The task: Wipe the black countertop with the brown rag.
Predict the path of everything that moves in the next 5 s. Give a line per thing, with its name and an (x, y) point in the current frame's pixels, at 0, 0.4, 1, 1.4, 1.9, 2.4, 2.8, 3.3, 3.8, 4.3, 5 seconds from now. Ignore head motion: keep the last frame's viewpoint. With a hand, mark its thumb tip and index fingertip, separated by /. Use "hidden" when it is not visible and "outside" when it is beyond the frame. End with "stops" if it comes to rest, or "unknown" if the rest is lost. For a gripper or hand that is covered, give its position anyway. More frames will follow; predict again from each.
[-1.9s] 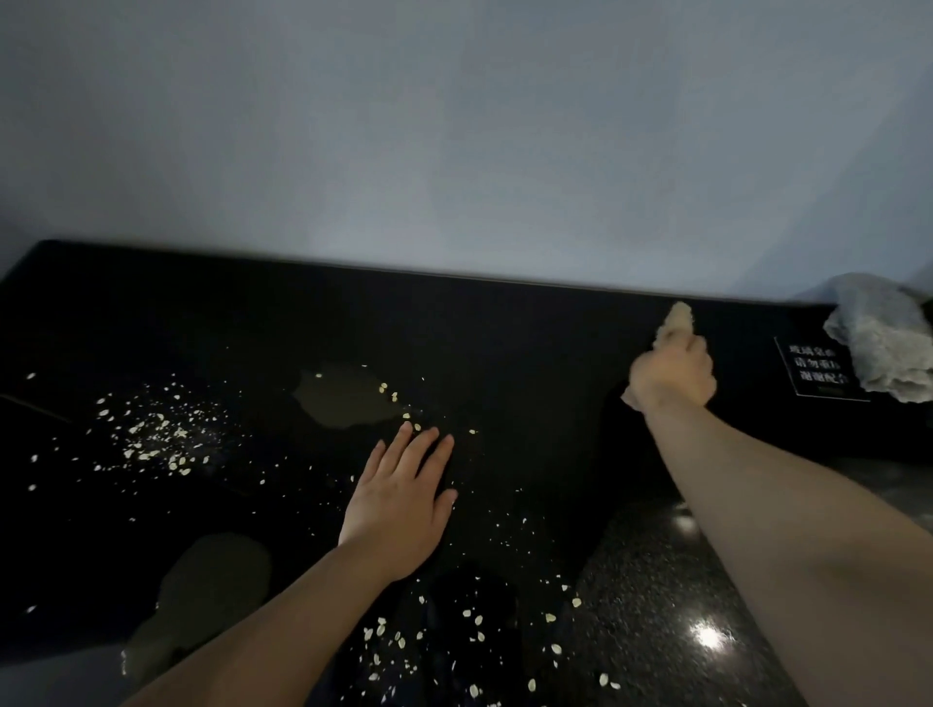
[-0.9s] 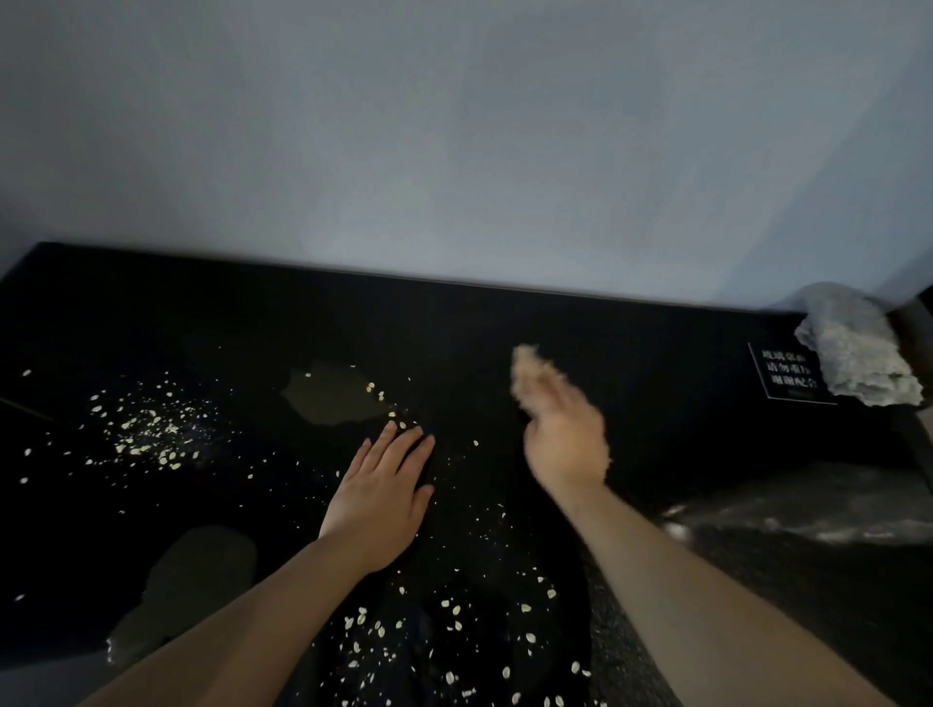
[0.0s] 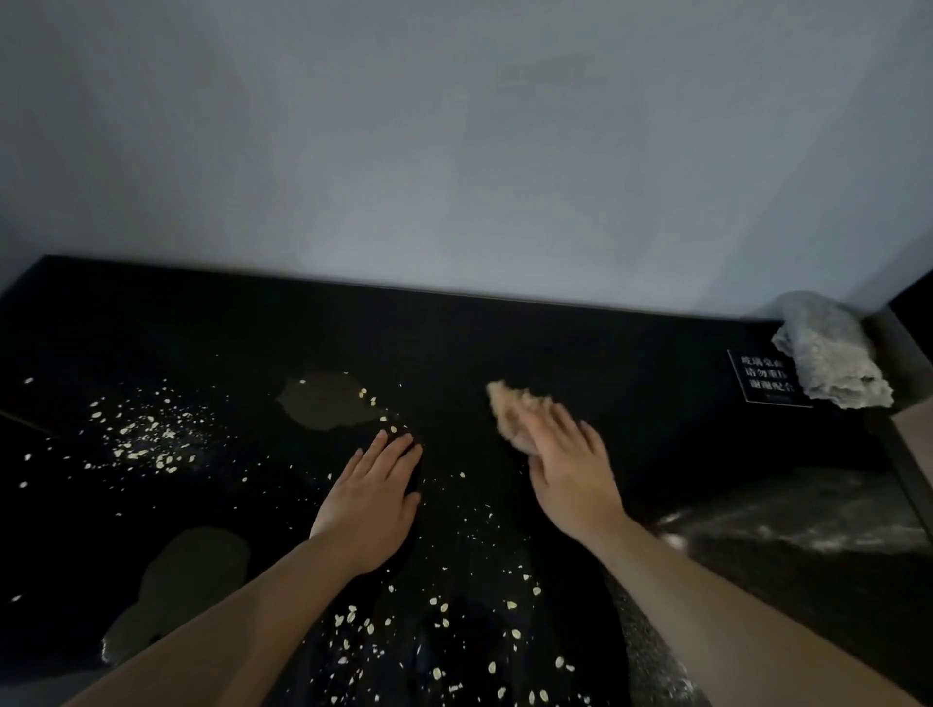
brown rag: (518, 414) (524, 413) (444, 340) (436, 395) (433, 396) (482, 350) (402, 308) (336, 306) (290, 387) (291, 392) (382, 340)
left hand: (421, 480)/(418, 427) (421, 480)/(419, 427) (420, 480)/(419, 425) (419, 480)/(418, 426) (384, 426)/(392, 384) (284, 383)/(273, 334) (283, 381)/(270, 337) (279, 380)/(273, 338) stops
right hand: (532, 451)/(522, 397) (557, 464)/(530, 430) (473, 363)/(440, 339) (467, 433)/(435, 405) (461, 425)/(435, 385) (481, 390)/(484, 340) (393, 341)/(387, 313) (349, 343)/(330, 317) (308, 402)/(297, 395) (310, 408)/(294, 394) (399, 357)/(386, 336)

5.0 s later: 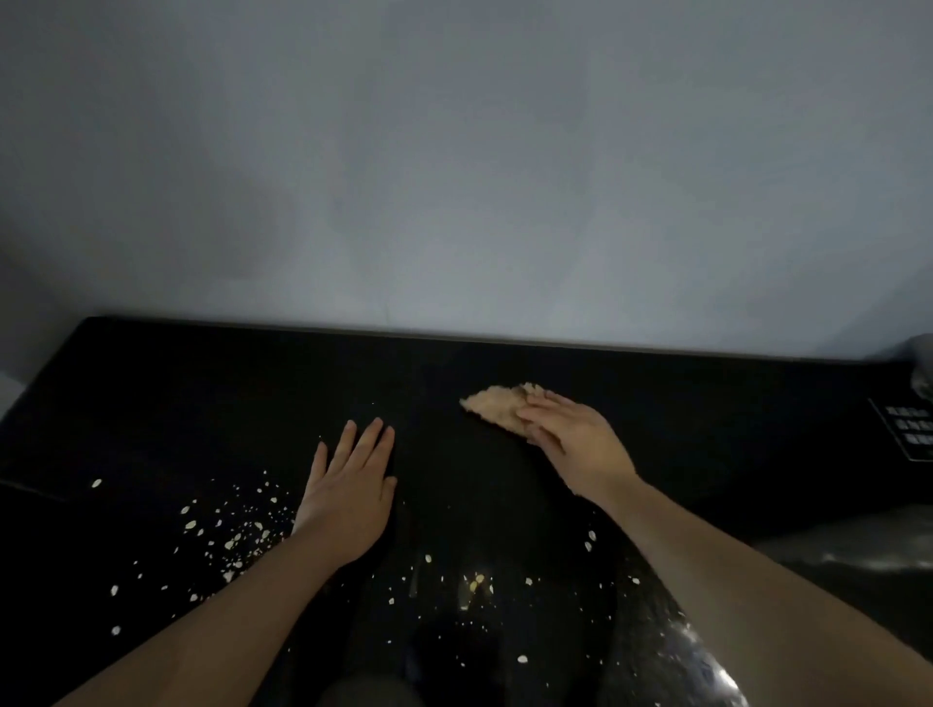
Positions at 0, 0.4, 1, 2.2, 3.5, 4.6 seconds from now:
brown rag: (506, 408) (470, 456) (437, 568) (687, 451) (764, 564) (759, 698)
left hand: (392, 464)/(383, 414) (398, 484)/(393, 431) (407, 489)/(403, 443) (526, 547)/(530, 484) (581, 600)/(573, 536) (680, 653)/(675, 581)
right hand: (529, 427)/(510, 402) (499, 473)/(472, 450) (465, 588)/(433, 569) (699, 485)/(681, 445) (774, 621)/(754, 571) outside

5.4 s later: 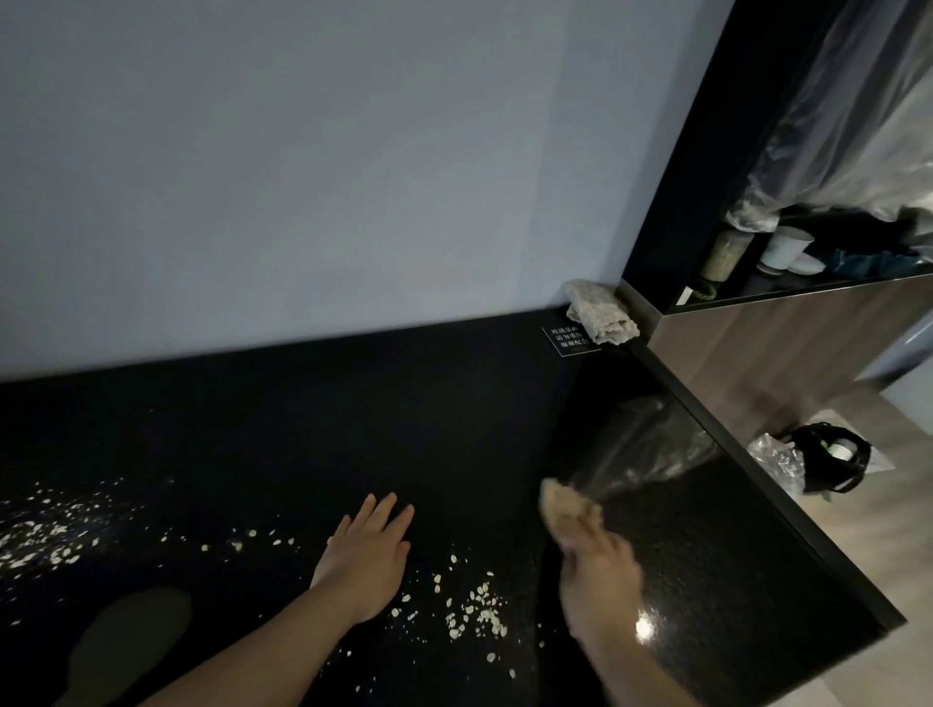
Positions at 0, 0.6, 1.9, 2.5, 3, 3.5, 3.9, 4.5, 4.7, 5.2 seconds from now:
brown rag: (570, 513) (445, 579) (523, 590) (480, 572) (499, 552) (388, 536) (304, 660) (419, 625) (394, 640) (328, 652)
scattered oat flakes: (466, 608) (420, 634) outside outside outside outside outside outside stops
left hand: (408, 534)/(412, 492) (399, 611)/(402, 555) outside outside outside outside outside outside outside outside
right hand: (569, 554)/(553, 505) (453, 617)/(433, 572) (533, 653)/(516, 580) (480, 645)/(483, 581) (496, 620)/(503, 568) (411, 577)/(371, 525) outside/(318, 660) (424, 706)/(424, 635) outside/(393, 640) outside/(329, 659)

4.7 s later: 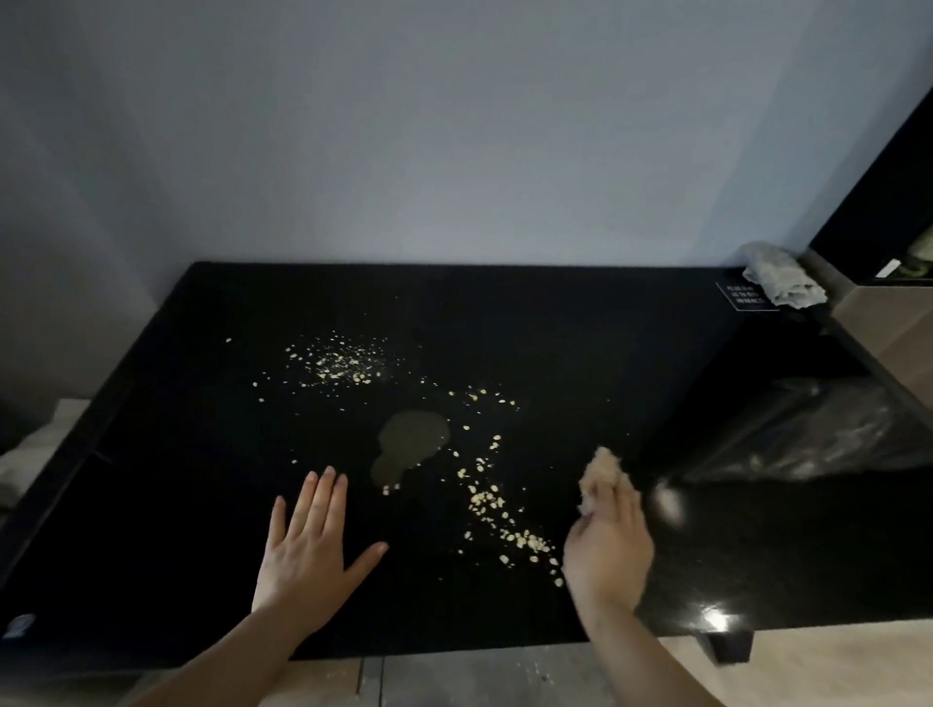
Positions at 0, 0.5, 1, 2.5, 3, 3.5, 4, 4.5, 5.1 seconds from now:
brown rag: (601, 481) (550, 476) (584, 500) (637, 473) (507, 436) (463, 432) (603, 393) (569, 382) (626, 421)
left hand: (385, 539)/(333, 475) (320, 532)/(286, 466) (313, 533)/(287, 466) (349, 480)/(312, 440) (358, 478)/(323, 439) (359, 468)/(324, 454) (357, 454)/(325, 417) (357, 454)/(323, 451) (360, 455)/(326, 446)
right hand: (580, 530)/(598, 482) (534, 531)/(551, 482) (570, 560)/(590, 508) (624, 517)/(651, 490) (530, 481)/(516, 446) (481, 469)/(478, 441) (587, 409)/(614, 386) (552, 404)/(574, 370) (619, 456)/(628, 428)

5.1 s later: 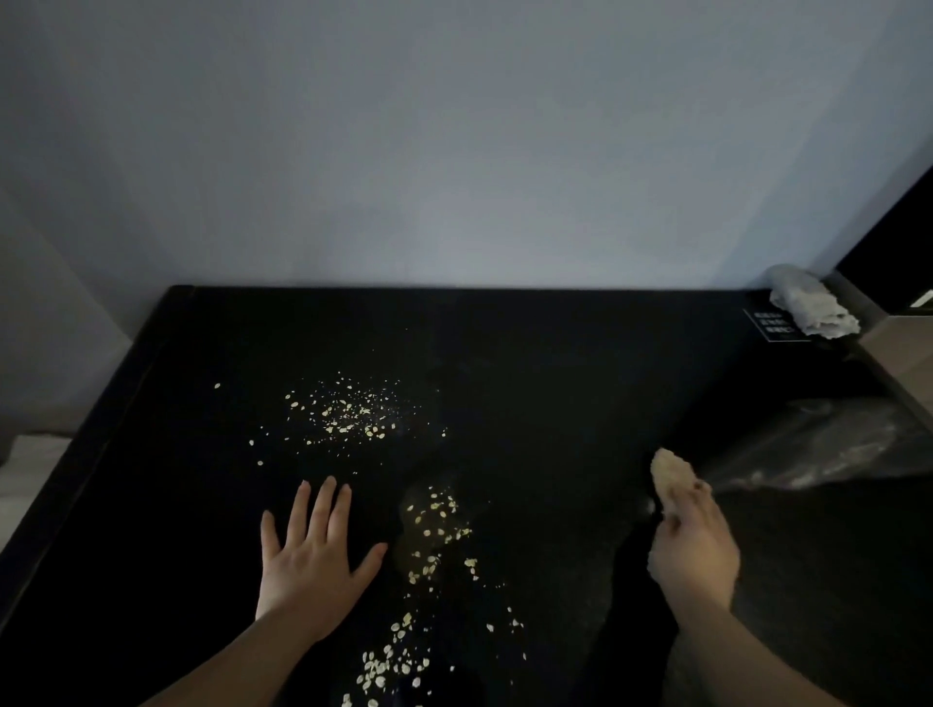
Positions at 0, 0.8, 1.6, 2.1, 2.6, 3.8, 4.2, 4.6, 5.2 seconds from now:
brown rag: (674, 481) (657, 468) (544, 419) (468, 392) (465, 372) (406, 331) (536, 317) (341, 379) (338, 327)
left hand: (380, 531)/(336, 511) (392, 514)/(353, 462) (372, 496)/(329, 431) (333, 458)/(276, 414) (324, 456)/(282, 429) (320, 441)/(270, 436) stops
right hand: (668, 523)/(675, 487) (648, 503)/(663, 475) (532, 452)/(533, 413) (461, 422)/(457, 385) (457, 403)/(458, 369) (411, 358)/(407, 329) (524, 332)/(538, 309) (370, 392)/(346, 378) (356, 345)/(343, 322)

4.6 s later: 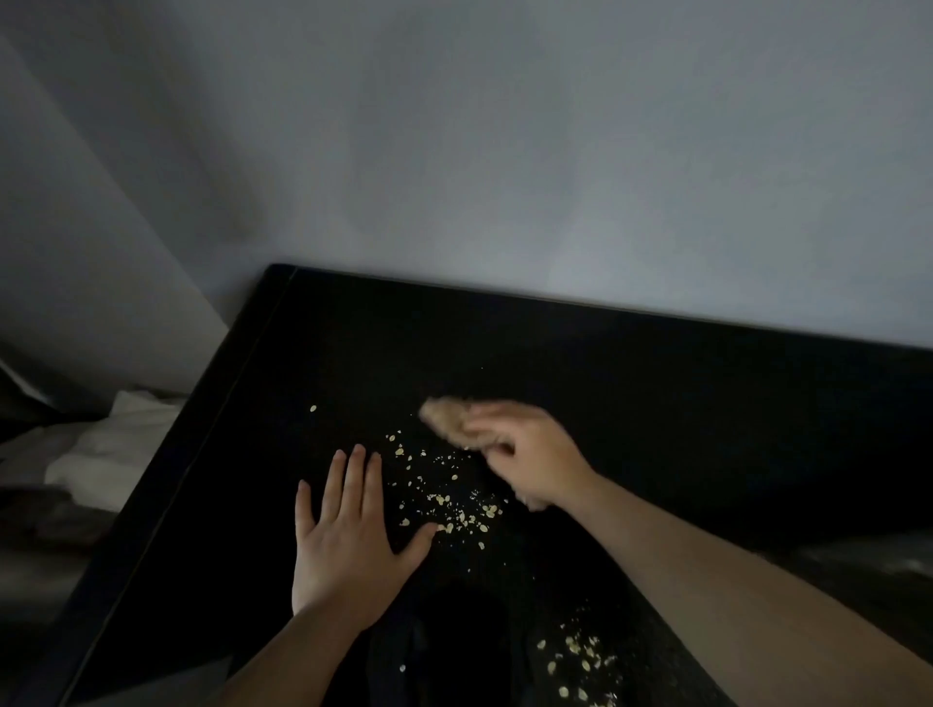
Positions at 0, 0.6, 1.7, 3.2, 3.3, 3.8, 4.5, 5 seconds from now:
brown rag: (458, 423) (459, 350) (575, 336) (382, 374) (362, 438) (580, 317) (388, 437) (365, 396)
scattered oat flakes: (579, 662) (579, 662) (579, 662) (579, 662) (445, 517) (438, 514) stops
left hand: (427, 508)/(363, 472) (427, 513)/(366, 471) (313, 440)/(261, 396) (309, 447)/(266, 401) stops
right hand: (492, 447)/(464, 423) (479, 378)/(464, 343) (561, 350)/(582, 327) (416, 403)/(394, 375) (401, 439)/(369, 428) (586, 353)/(576, 325) (427, 455)/(388, 428) (405, 421)/(373, 399)

